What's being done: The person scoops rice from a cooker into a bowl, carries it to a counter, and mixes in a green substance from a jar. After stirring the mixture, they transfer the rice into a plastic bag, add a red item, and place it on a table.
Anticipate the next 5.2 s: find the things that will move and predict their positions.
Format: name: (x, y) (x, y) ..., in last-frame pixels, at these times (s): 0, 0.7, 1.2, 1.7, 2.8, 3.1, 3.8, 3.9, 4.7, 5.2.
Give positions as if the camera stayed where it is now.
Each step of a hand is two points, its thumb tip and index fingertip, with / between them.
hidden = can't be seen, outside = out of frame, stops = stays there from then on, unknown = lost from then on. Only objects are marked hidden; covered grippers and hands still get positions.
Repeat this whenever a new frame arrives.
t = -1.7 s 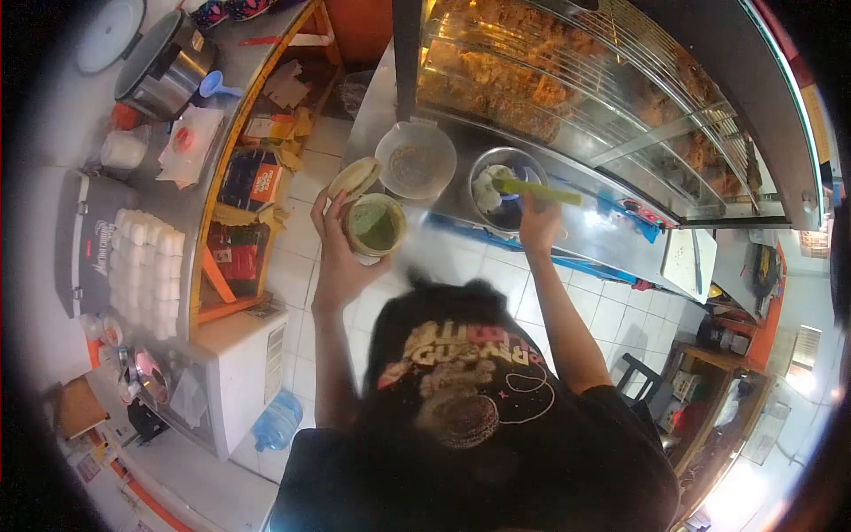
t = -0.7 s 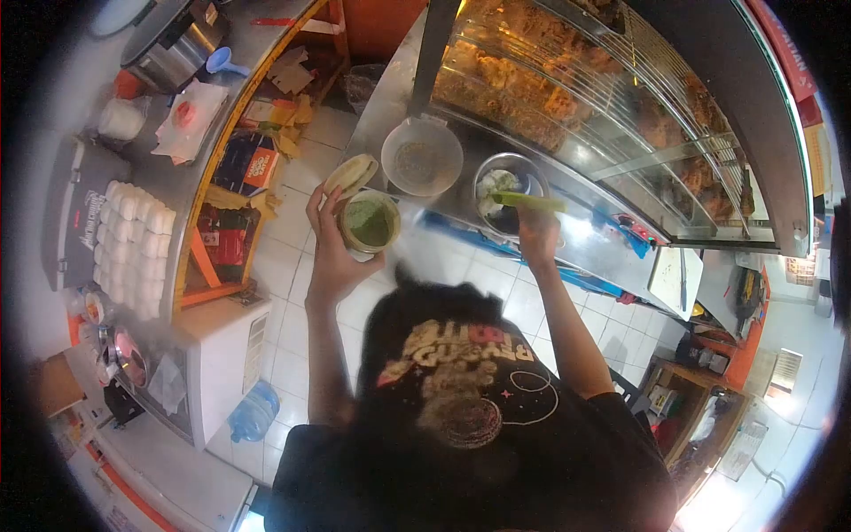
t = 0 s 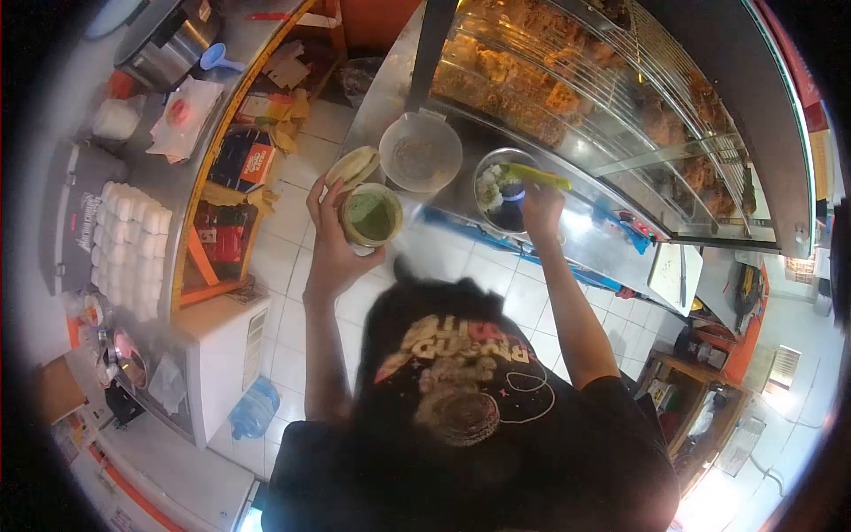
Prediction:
jar of green seasoning: (370, 215) (369, 214) (377, 216) (424, 198) (408, 201) (473, 256) (585, 316) (603, 335) (591, 300) hidden
cream jar lid: (352, 168) (351, 168) (358, 170) (408, 150) (400, 152) (504, 214) (592, 301) (607, 324) (593, 299) hidden
lime green spoon: (535, 176) (548, 186) (534, 191) (550, 196) (522, 247) (539, 227) (612, 326) (620, 348) (596, 303) (589, 278)
left hand: (379, 243)/(343, 176) (379, 242)/(340, 176) (387, 243)/(348, 177) (431, 226)/(394, 158) (419, 231)/(377, 161) (461, 300)/(489, 213) (552, 336)/(591, 268) (571, 354)/(611, 293) (580, 310)/(600, 292) (554, 300)/(570, 285)
right hand: (529, 178)/(534, 173) (546, 187)/(552, 184) (529, 195)/(536, 191) (547, 203)/(554, 195) (514, 241)/(518, 233) (544, 213)/(511, 207) (594, 346)/(615, 293) (606, 360)/(630, 313) (591, 300)/(590, 308) (599, 269)/(609, 274)

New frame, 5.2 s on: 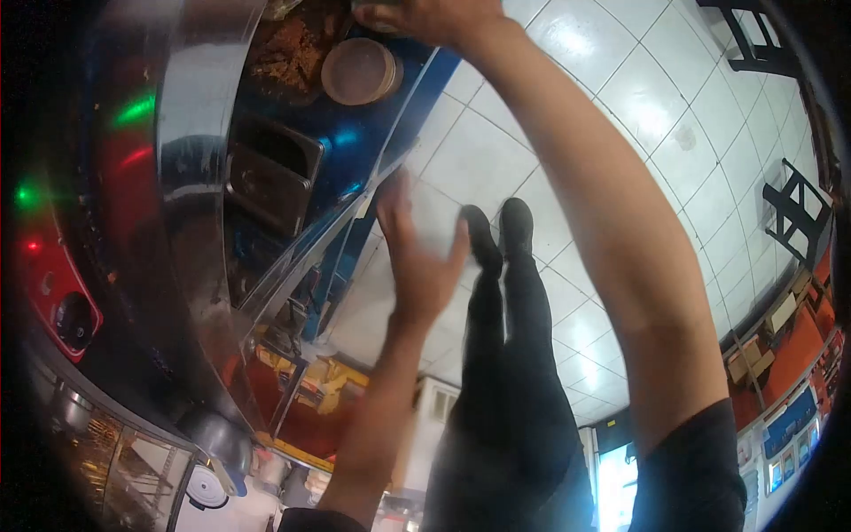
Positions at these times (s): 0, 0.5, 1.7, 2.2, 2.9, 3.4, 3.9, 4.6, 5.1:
lime green spoon: (399, 77) (329, 86) hidden hidden hidden hidden hidden hidden hidden
blue plastic rice mold scoop: (211, 444) (211, 444) (211, 444) (209, 443) (201, 439) (208, 457) (220, 445) (247, 451) (225, 418)
cream rice paddle: (207, 450) (207, 450) (207, 450) (205, 446) (175, 480) (173, 475) (181, 495) (197, 495) (224, 475)
left hand: (458, 226)/(409, 174) (458, 327)/(423, 288) (275, 484)/(272, 479) (253, 514)/(230, 508) (212, 500)/(200, 499) (218, 512)/(213, 510) (249, 506)/(245, 500) (257, 492)/(253, 481) (238, 472)/(242, 472)
right hand: (393, 4)/outside (361, 85)/(360, 68) (227, 520)/(203, 512) (229, 473)/(229, 464) (194, 517)/(199, 504) (190, 510)/(197, 499) (192, 525)/(201, 516) (206, 522)/(202, 512) (255, 504)/(254, 496)

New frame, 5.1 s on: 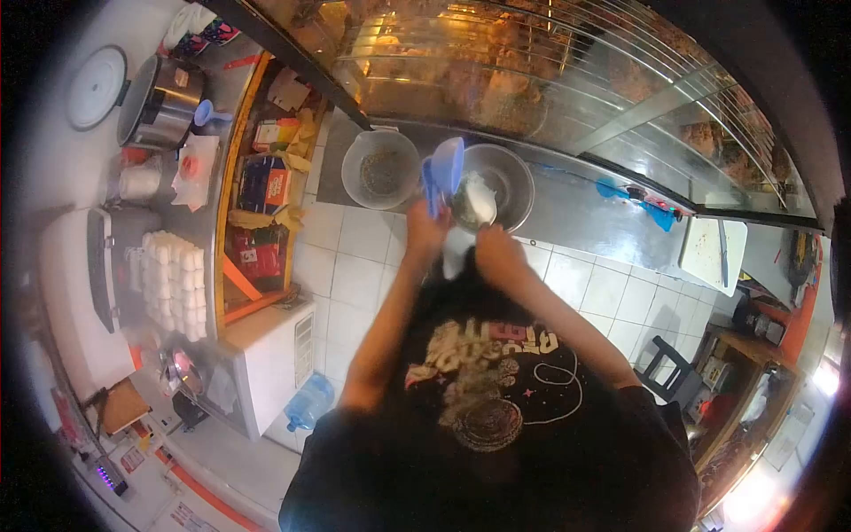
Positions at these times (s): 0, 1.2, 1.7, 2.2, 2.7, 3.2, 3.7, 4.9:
cream rice paddle: (481, 206) (472, 189) (482, 199) (492, 209) (512, 182) (498, 196) (471, 197) (472, 199)
left hand: (447, 207)/(442, 209) (446, 205)/(440, 203) (443, 206)/(439, 198) (442, 202)/(439, 191) (441, 201)/(437, 190) (442, 204)/(437, 195) stops
right hand: (483, 247)/(487, 244) (485, 219)/(487, 217) (500, 201)/(503, 201) (495, 229)/(494, 227) (508, 219)/(508, 218) (504, 216)/(503, 213) (488, 225)/(489, 225) (490, 224)/(493, 226)

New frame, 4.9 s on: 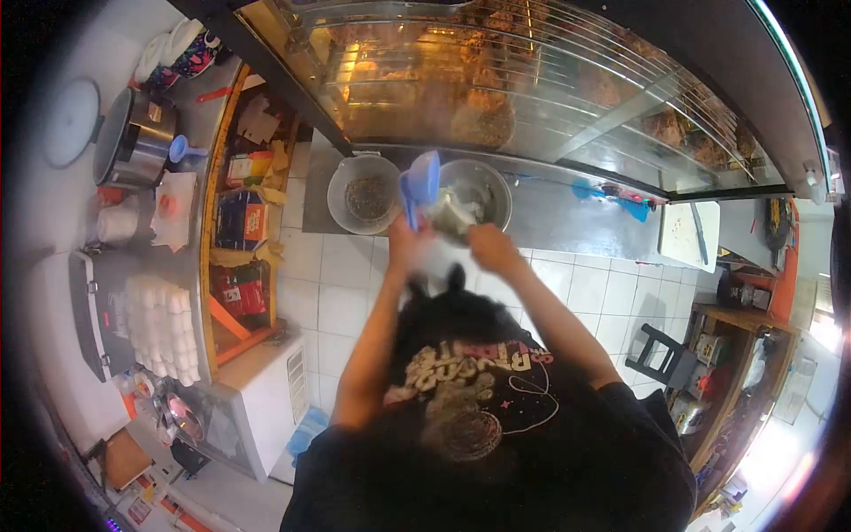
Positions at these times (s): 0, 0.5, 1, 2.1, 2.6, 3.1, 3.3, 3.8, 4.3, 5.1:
cream rice paddle: (459, 215) (480, 209) (500, 203) hidden (493, 195) (489, 194) stops
right hand: (478, 237)/(480, 239) (480, 242)/(479, 241) (495, 225)/(495, 227) (486, 238)/(483, 239) (489, 228)/(488, 226) (466, 234)/(467, 232) (467, 238)/(469, 242) (483, 227)/(481, 220) (478, 202)/(480, 203) (483, 224)/(484, 219)

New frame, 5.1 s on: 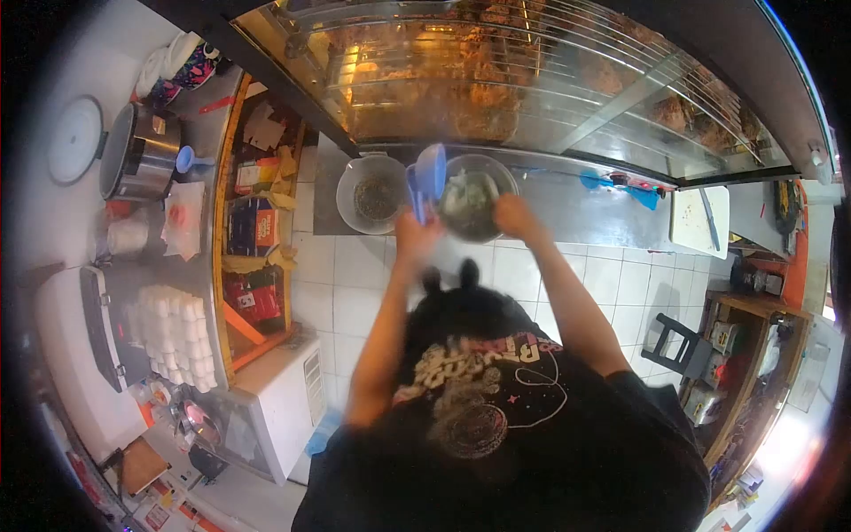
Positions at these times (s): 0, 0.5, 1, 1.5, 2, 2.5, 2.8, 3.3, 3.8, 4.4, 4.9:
blue plastic rice mold scoop: (427, 178) (422, 175) (420, 178) (424, 180) (415, 182) (408, 186) (409, 185) (414, 184) (424, 186) stops
cream rice paddle: (492, 190) (484, 197) (475, 205) hidden hidden hidden hidden hidden hidden (485, 215) hidden
right hand: (493, 219)/(494, 214) (473, 233)/(476, 231) (491, 229)/(490, 228) (476, 209)/(475, 208) (483, 241)/(482, 240) (478, 214)/(479, 214) (473, 237)/(474, 235) (489, 229)/(485, 227) (492, 204)/(489, 200) (500, 228)/(502, 229) (491, 209)/(489, 207)

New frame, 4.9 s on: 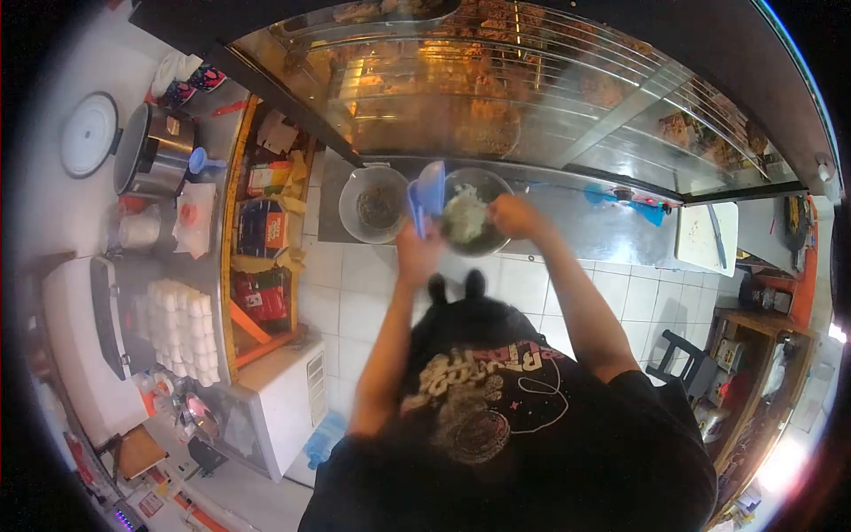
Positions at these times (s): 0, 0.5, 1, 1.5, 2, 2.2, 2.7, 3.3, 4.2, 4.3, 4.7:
steel mixing bowl with rice: (473, 211) (481, 210) (484, 213) (483, 212) (479, 214) (481, 212) (488, 216) (468, 244) (217, 338) (205, 333) (194, 228)
blue plastic rice mold scoop: (427, 194) (441, 193) (434, 194) (437, 190) (431, 195) (434, 194) (443, 200) (425, 229) (204, 361) (199, 366) (175, 320)
cream rice paddle: hidden hidden hidden (471, 208) (487, 211) (494, 212) (511, 215) (506, 243) (231, 309) (216, 309) (203, 218)
left hand: (431, 229)/(429, 228) (436, 230)/(435, 229) (441, 230)/(436, 224) (442, 231)/(437, 223) (439, 234)/(435, 225) (441, 235)/(437, 224) (446, 239)/(442, 234) (429, 266)/(417, 257) (221, 373)/(219, 370) (212, 371)/(209, 368) (185, 322)/(187, 323)
right hand: (490, 223)/(489, 221) (497, 238)/(498, 239) (485, 246)/(488, 249) (488, 224)/(491, 224) (489, 218)/(484, 215) (481, 232)/(477, 226) (522, 232)/(523, 236) (518, 242)/(518, 240) (226, 301)/(224, 290) (212, 299)/(211, 290) (199, 211)/(202, 203)

